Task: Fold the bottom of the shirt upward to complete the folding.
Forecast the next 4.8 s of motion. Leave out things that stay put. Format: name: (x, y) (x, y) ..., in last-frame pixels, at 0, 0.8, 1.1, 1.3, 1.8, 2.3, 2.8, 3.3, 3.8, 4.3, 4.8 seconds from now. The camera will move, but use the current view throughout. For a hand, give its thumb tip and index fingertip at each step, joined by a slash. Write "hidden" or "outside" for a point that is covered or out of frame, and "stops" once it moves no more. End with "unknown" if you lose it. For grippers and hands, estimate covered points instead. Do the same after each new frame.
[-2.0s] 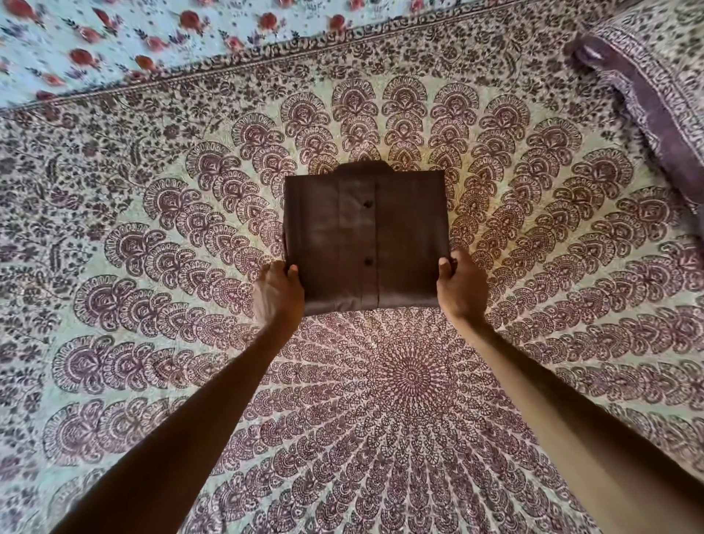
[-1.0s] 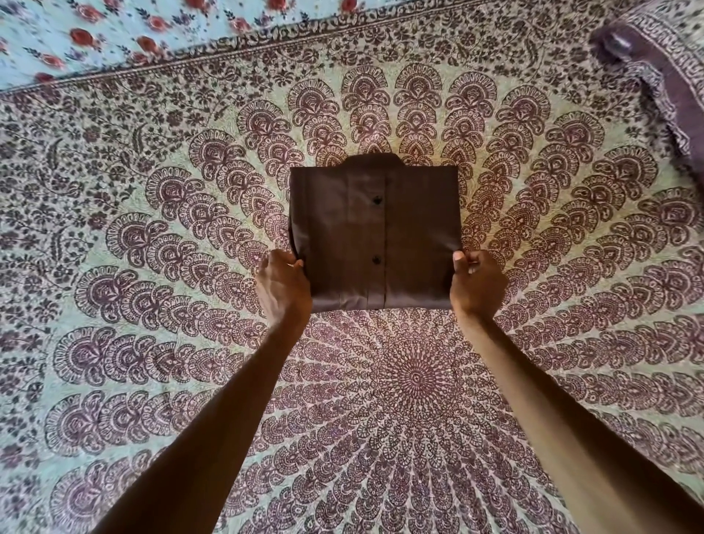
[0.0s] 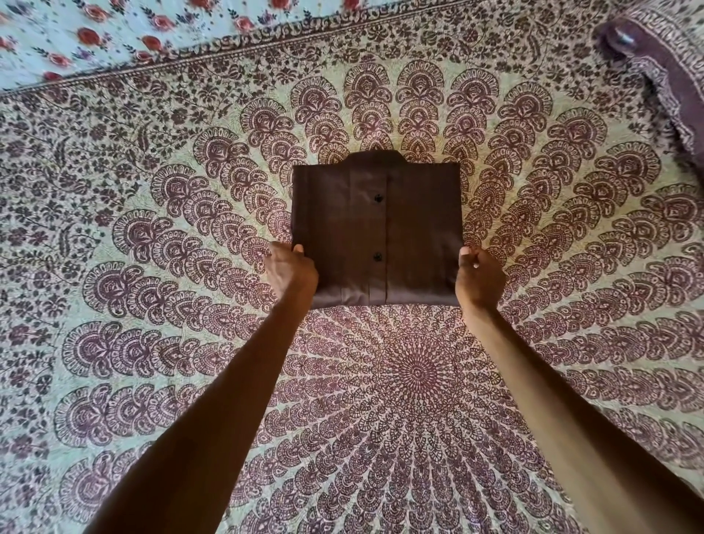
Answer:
folded brown button-up shirt: (377, 232) (378, 233) (378, 234) (378, 234) (379, 234) (377, 234) (379, 235) (438, 212) (373, 319) (368, 325) (363, 323)
left hand: (296, 247)/(285, 250) (303, 268)/(303, 272) (299, 285)/(296, 285) (289, 271)/(294, 274) (298, 286)/(296, 275) (293, 270)/(279, 267) (315, 247)/(308, 240) (355, 226)/(384, 243) (252, 301)/(293, 315) (291, 297)/(260, 287) (262, 287)/(262, 292)
right hand: (470, 247)/(461, 261) (458, 245)/(463, 255) (462, 255)/(463, 256) (468, 251)/(467, 258) (466, 257)/(464, 266) (466, 254)/(466, 262) (429, 237)/(447, 244) (431, 191)/(428, 176) (300, 354)/(302, 317) (436, 272)/(454, 263) (416, 253)/(410, 250)

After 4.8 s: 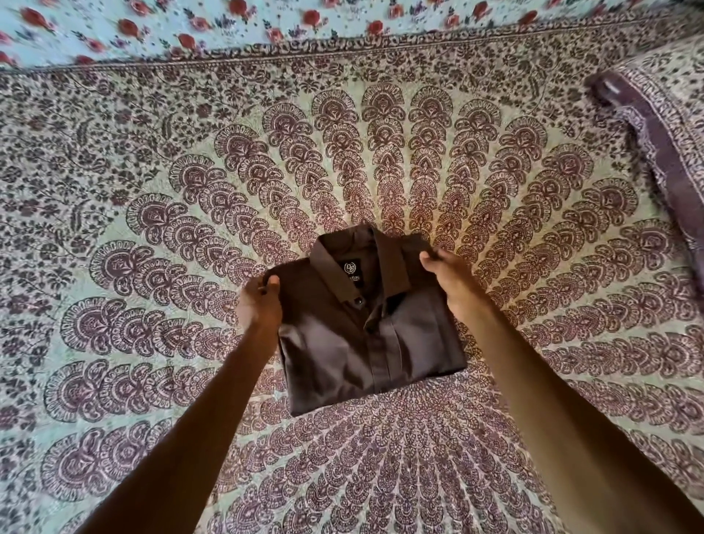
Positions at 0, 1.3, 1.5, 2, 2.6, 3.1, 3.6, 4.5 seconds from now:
folded brown button-up shirt: (365, 318) (365, 319) (365, 315) (365, 314) (376, 350) (378, 409) (375, 401) (374, 404)
left hand: (272, 275)/(271, 282) (278, 273)/(278, 291) (277, 272)/(267, 277) (266, 281)/(271, 295) (296, 326)/(292, 330) (293, 357)/(288, 361) (295, 332)/(285, 327) (275, 375)/(283, 387)
right hand: (419, 256)/(414, 254) (414, 245)/(416, 259) (426, 240)/(426, 243) (430, 241)/(438, 243) (454, 311)/(451, 333) (462, 370)/(462, 370) (450, 334)/(452, 341) (475, 395)/(471, 400)

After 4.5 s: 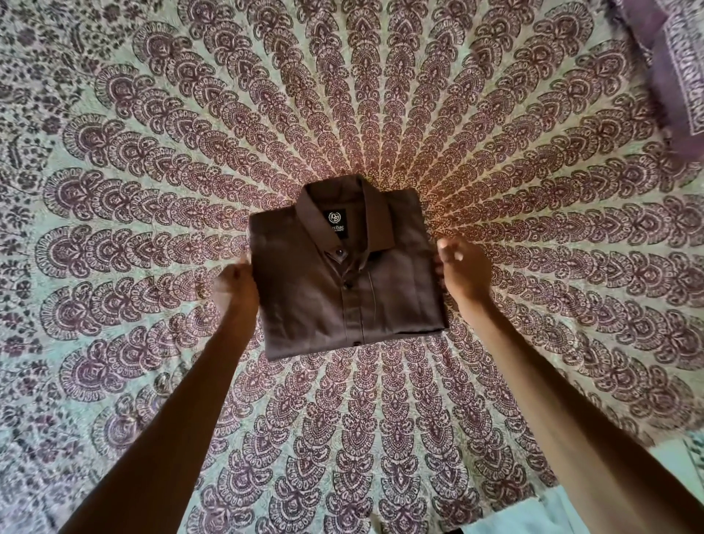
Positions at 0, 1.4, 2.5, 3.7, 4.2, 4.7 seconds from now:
folded brown button-up shirt: (348, 271) (347, 273) (346, 269) outside outside outside
left hand: (249, 263)/(261, 274) (253, 301)/(268, 305) (247, 259)/(237, 274) outside/(68, 531) outside outside
right hand: (439, 242)/(438, 250) (433, 266)/(430, 280) (428, 230)/(435, 252) (249, 519)/(257, 515) outside outside

